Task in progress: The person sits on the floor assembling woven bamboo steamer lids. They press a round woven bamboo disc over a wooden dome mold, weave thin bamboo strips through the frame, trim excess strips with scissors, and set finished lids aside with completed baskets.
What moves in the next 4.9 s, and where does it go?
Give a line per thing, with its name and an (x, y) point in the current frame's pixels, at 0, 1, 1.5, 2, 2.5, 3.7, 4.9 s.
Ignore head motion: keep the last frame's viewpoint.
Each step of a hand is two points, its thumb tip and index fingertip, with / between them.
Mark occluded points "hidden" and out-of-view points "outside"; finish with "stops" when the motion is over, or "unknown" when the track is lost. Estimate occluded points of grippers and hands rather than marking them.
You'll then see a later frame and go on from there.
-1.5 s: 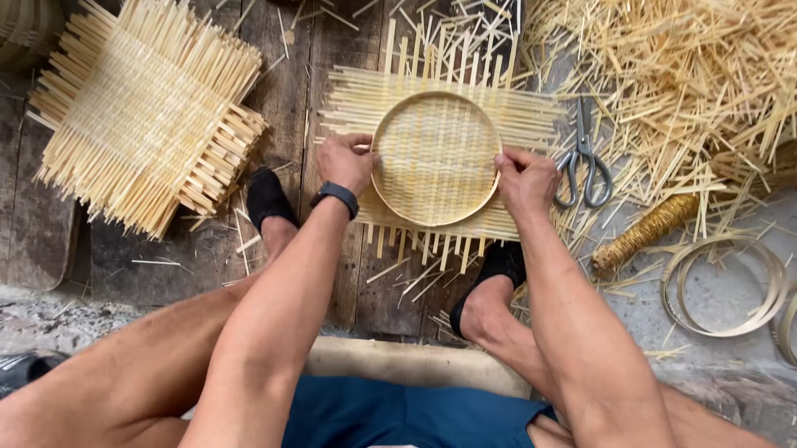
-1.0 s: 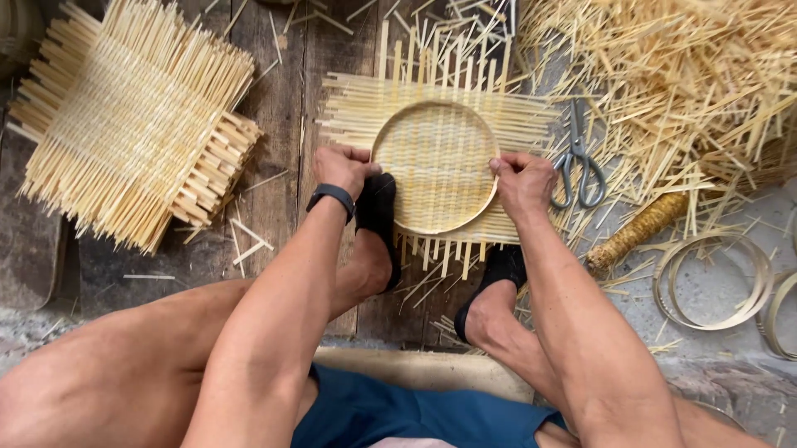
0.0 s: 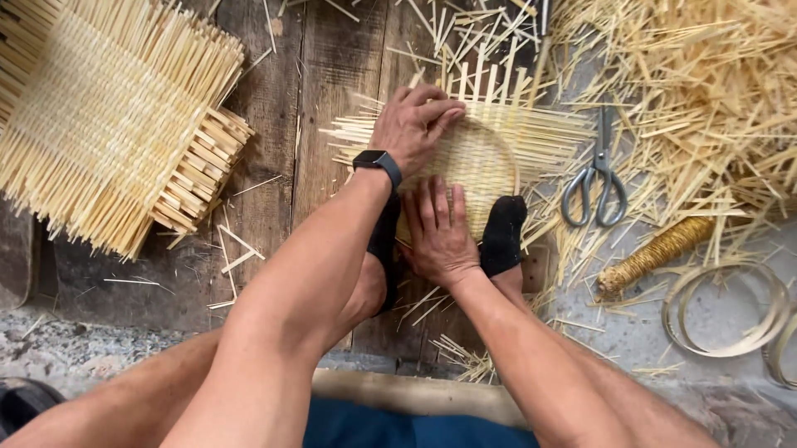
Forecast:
woven bamboo mat: (458, 172) (444, 165) (435, 201) (432, 193) (450, 176) (455, 192) (459, 185)
bamboo rim hoop: (456, 177) (442, 165) (431, 203) (427, 194) (444, 178) (451, 191) (455, 186)
round dark wooden mold: hidden hidden (424, 193) (416, 192) (435, 176) (441, 192) (442, 185)
gray metal scissors: (599, 169) (599, 169) (586, 167) (564, 185) (536, 214) (521, 190) (515, 175)
left hand: (459, 118)/(459, 105) (460, 127)/(443, 79) (406, 253)/(429, 247) (446, 213)/(424, 149) (467, 211)/(448, 138) (433, 225)/(488, 181) (458, 225)/(480, 152)
right hand: (397, 244)/(410, 189) (611, 104)/(595, 108) (574, 207)/(583, 198) (546, 225)/(551, 218) (518, 226)/(535, 209) (517, 198)/(548, 179) (521, 202)/(552, 193)

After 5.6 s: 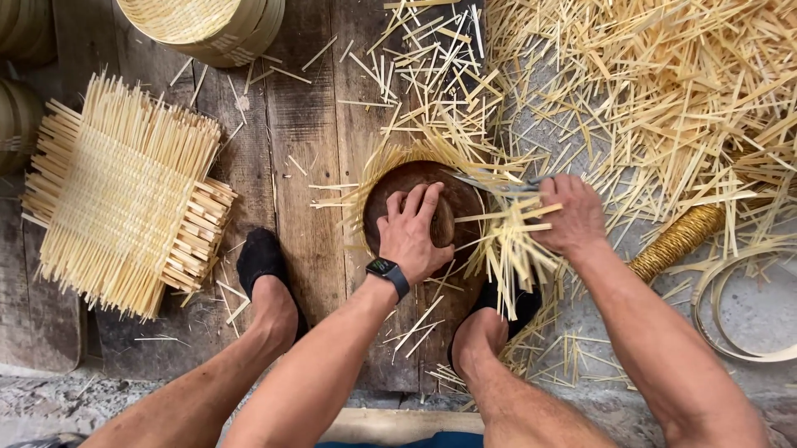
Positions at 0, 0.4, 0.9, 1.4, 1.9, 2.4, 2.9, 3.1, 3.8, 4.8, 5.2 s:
woven bamboo mat: (423, 217) (422, 218) (419, 215) (420, 221) hidden hidden hidden hidden hidden (454, 195) (396, 219)
bamboo rim hoop: (423, 218) (422, 218) (419, 215) (420, 221) (423, 228) (427, 229) (440, 226) (439, 224) (441, 232) (454, 195) (396, 219)
round dark wooden mold: (425, 218) (422, 218) (421, 215) (422, 220) (425, 228) (427, 230) (438, 232) (438, 232) (441, 232) (462, 224) (569, 239)
gray metal scissors: (511, 189) (496, 187) (490, 183) (504, 197) (482, 189) (529, 184) (627, 166) stops
left hand: (448, 250)/(436, 181) (443, 250)/(432, 189) (443, 251)/(425, 183) (450, 252)/(423, 182) (438, 270)/(453, 209) (446, 244)/(434, 182) (455, 162)/(438, 169) (460, 164)/(438, 170) (387, 221)/(381, 219) (419, 222)/(420, 196) (337, 190)/(341, 187)
right hand: (520, 216)/(552, 204) (532, 218)/(541, 193) (525, 221)/(549, 199) (541, 224)/(546, 208) (518, 217)/(539, 204) (555, 213)/(563, 222) (491, 221)/(497, 213) (490, 212)/(493, 215) (490, 236)/(497, 241) (451, 258)/(487, 217) (615, 264)/(582, 223)

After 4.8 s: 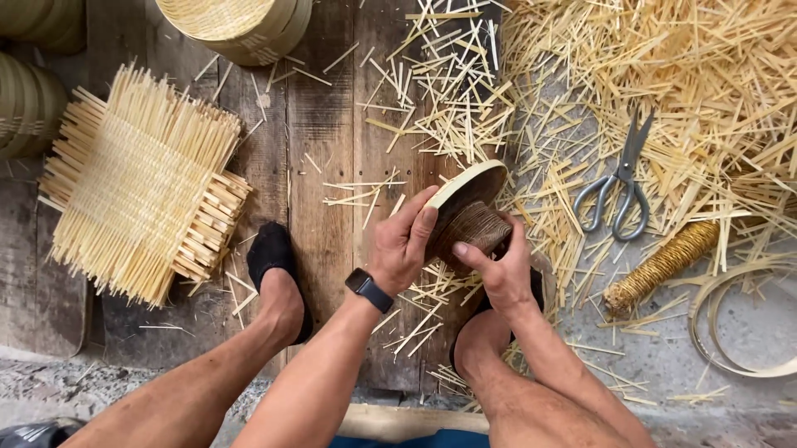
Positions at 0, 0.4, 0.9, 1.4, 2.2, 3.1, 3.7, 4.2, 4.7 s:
woven bamboo mat: (466, 189) (403, 212) (406, 164) outside outside stops
bamboo rim hoop: (466, 189) (403, 212) (406, 164) outside outside stops
round dark wooden mold: (471, 218) (574, 240) (553, 259) (571, 270) (439, 201) (434, 197) hidden hidden hidden
woven bamboo mat: (141, 184) (141, 184) (141, 184) (141, 184) (141, 184) (11, 167) (425, 201) (435, 198) (443, 186)
bamboo rim hoop: (748, 320) (748, 320) (748, 320) (748, 320) (748, 320) (748, 320) (748, 320) (748, 320) outside
left hand: (430, 212)/(432, 188) (349, 178)/(352, 176) (411, 231)/(419, 204) (222, 41)/(240, 25) (373, 193)/(375, 183) (24, 141)/(17, 141) (414, 242)/(397, 208) (406, 244)/(409, 203) (423, 280)/(456, 226)
right hand: (459, 250)/(494, 214) (619, 264)/(588, 224) (585, 282)/(571, 240) (601, 280)/(591, 248) (478, 192)/(455, 188) (515, 230)/(503, 226) (503, 232)/(502, 216) (570, 229)/(567, 214) (702, 348)/(728, 345)

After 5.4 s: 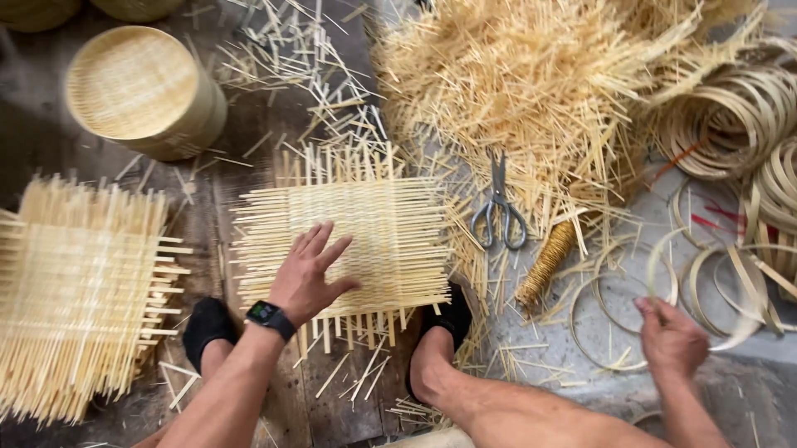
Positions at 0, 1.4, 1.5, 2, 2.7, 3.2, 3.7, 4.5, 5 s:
woven bamboo mat: (345, 243) (345, 243) (345, 243) (345, 243) (345, 243) (345, 243) (345, 243) (345, 243) (330, 234)
bamboo rim hoop: (704, 286) outside outside (310, 264) (274, 268) (304, 258) (301, 261) (309, 262) (298, 245)
left hand: (361, 286)/(354, 232) (349, 215)/(347, 297) (341, 224)/(353, 299) (247, 201)/(289, 209) (239, 202)/(244, 231) (275, 254)/(268, 247) (274, 255)/(266, 250) (276, 256)/(272, 251) (314, 207)/(311, 193)
right hand: (639, 305)/(648, 306) (338, 310)/(348, 302) (361, 292)/(368, 302) (461, 182)/(429, 204) (424, 203)/(421, 239) (390, 233)/(391, 222) (382, 225)/(387, 223) (389, 227)/(392, 224) (309, 314)/(305, 248)

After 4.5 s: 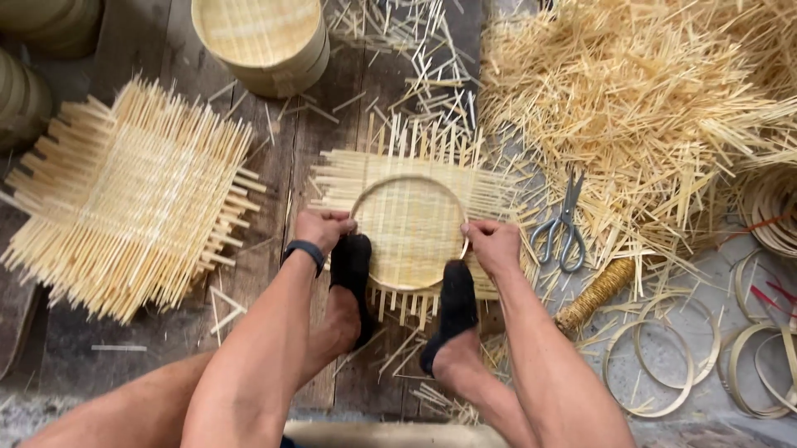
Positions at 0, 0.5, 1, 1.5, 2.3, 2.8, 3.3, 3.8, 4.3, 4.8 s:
gray metal scissors: (564, 220) (564, 220) (564, 220) (564, 220) (564, 220) (553, 218) (540, 239) (524, 238) (496, 282) (476, 236)
woven bamboo mat: (411, 221) (419, 201) (425, 194) (414, 218) (465, 194) (431, 226) (443, 216) (420, 229) (418, 220) (431, 225)
bamboo rim hoop: (408, 233) (416, 228) (418, 233) (409, 246) (446, 200) (408, 240) (417, 237) (402, 245) (410, 238) (419, 240)
left hand: (351, 220)/(348, 214) (403, 184)/(403, 171) (416, 178)/(421, 174) (413, 178)/(398, 200) (448, 202)/(432, 184) (403, 258)/(385, 225) (424, 270)/(433, 216) (409, 271)/(414, 216) (435, 260)/(405, 204) (437, 267)/(418, 208)
right hand: (466, 223)/(467, 221) (377, 281)/(390, 220) (397, 239)/(405, 211) (428, 187)/(436, 212) (613, 220)/(616, 219) (531, 258)/(552, 242) (526, 270)/(528, 266) (486, 262)/(486, 260) (489, 302)/(509, 294) (480, 260)/(505, 247)

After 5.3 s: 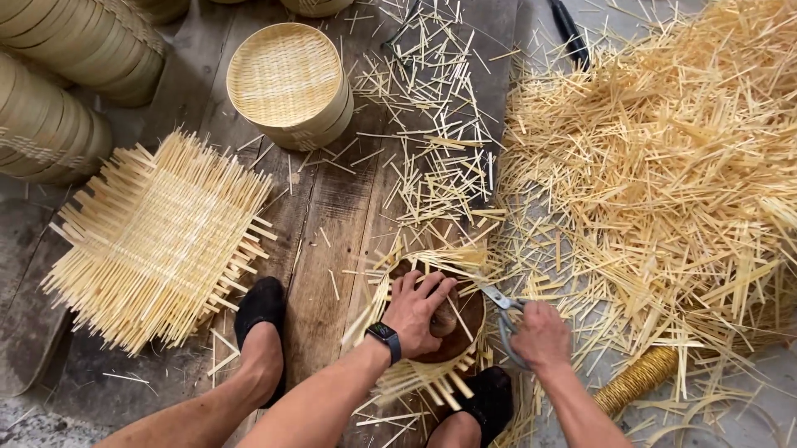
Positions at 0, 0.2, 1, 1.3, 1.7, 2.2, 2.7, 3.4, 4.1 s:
round dark wooden mold: (433, 314) (431, 317) (419, 304) (420, 308) (419, 311) (419, 315) stops
gray metal scissors: (504, 304) (512, 308) (499, 307) (494, 298) (492, 303) (499, 310) (499, 299) (490, 295) (487, 292)
woven bamboo mat: (428, 314) (427, 319) (419, 299) (421, 303) (420, 306) (420, 310) (418, 305) hidden hidden
bamboo rim hoop: (432, 314) (431, 316) (419, 302) (421, 306) (420, 310) (420, 313) stops
left hand: (432, 344)/(451, 281) (421, 347)/(451, 290) (447, 333)/(418, 267) (444, 337)/(433, 272) (436, 350)/(443, 281) (429, 349)/(444, 286) (442, 342)/(433, 279) (432, 348)/(437, 280) (421, 350)/(445, 297)
right hand: (519, 319)/(529, 324) (507, 327)/(539, 317) (517, 319)/(528, 322) (518, 310)/(531, 316) (525, 319)/(526, 316) (529, 322)/(532, 334) (516, 319)/(522, 314) (516, 314)/(522, 293) (523, 322)/(528, 318)

